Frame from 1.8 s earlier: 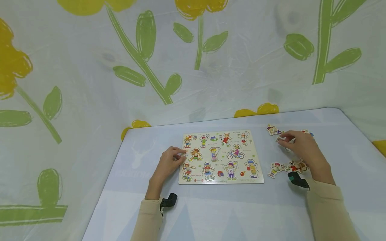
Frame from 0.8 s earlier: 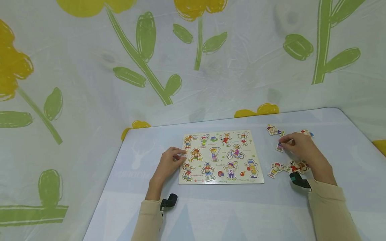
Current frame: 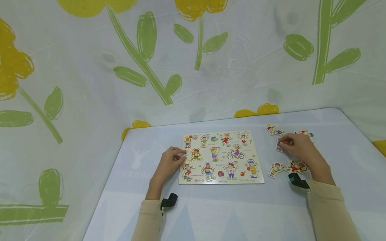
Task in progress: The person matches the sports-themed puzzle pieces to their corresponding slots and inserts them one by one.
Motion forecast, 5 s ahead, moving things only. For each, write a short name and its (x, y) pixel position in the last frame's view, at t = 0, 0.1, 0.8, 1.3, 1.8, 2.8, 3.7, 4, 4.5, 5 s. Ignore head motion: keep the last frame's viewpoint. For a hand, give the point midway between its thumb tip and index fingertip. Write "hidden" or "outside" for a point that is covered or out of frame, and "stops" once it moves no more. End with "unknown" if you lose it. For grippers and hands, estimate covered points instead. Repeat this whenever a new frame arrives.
golfer puzzle piece in purple: (279, 144) (278, 143) (249, 148) (225, 154) (214, 154) stops
right hand: (279, 144) (277, 144) (248, 147) (223, 153) (212, 154) (212, 154) (226, 154) (241, 154) (262, 162) (274, 168)

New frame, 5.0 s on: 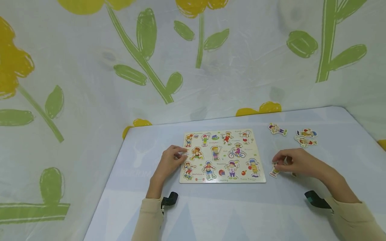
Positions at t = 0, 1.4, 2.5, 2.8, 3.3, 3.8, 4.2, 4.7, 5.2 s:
child in green shirt puzzle piece: (277, 169) (278, 168) (263, 153) (245, 147) (219, 142) (204, 141) stops
right hand: (275, 168) (278, 168) (263, 153) (245, 147) (219, 142) (204, 140) stops

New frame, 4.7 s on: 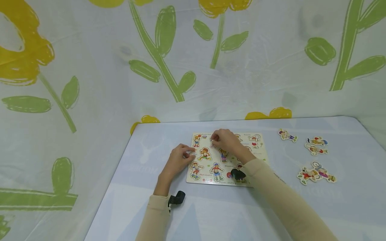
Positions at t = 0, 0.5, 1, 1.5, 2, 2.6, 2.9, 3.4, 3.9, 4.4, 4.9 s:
baseball player puzzle piece: (286, 136) (286, 136) (286, 136) (286, 136) (286, 136) (286, 136) (287, 135) (287, 136) (286, 140) (285, 143) (261, 153)
right hand: (211, 141) (211, 142) (221, 142) (248, 139) (274, 137) (288, 136) (288, 136) (287, 138) (285, 140) (283, 142) (259, 153)

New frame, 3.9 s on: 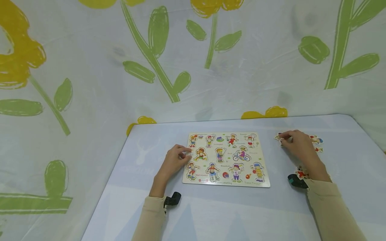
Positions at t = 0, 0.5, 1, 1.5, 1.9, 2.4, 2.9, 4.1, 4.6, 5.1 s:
baseball player puzzle piece: (282, 139) (280, 142) (256, 153) (238, 169) (236, 174) stops
right hand: (281, 139) (278, 141) (255, 152) (239, 168) (236, 173) (235, 175) (235, 175) (252, 163) (275, 158) (307, 158)

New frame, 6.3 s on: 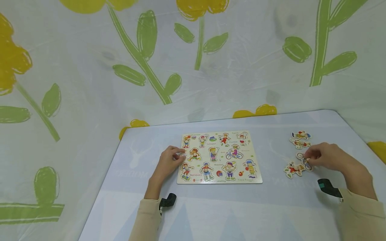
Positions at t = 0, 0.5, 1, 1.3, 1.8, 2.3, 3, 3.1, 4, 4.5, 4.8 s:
cyclist puzzle piece: (307, 161) (308, 158) (307, 157) (307, 157) (308, 157) (307, 158) (304, 157) (302, 156) (284, 154) (273, 154) (268, 154)
right hand: (307, 162) (308, 159) (307, 158) (307, 158) (307, 158) (306, 158) (303, 156) (301, 156) (281, 154) (270, 154) (265, 154)

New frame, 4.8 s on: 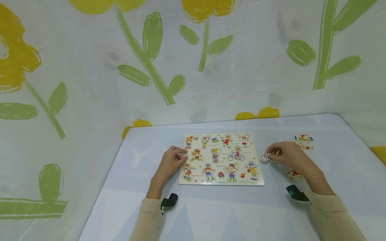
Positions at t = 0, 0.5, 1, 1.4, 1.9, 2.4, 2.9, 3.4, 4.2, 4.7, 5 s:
cyclist puzzle piece: (270, 156) (254, 154) (241, 154) (237, 155) stops
right hand: (267, 156) (251, 154) (239, 155) (234, 155) (234, 155) (234, 155) (234, 156) (234, 156) (234, 156) (248, 154) (265, 156)

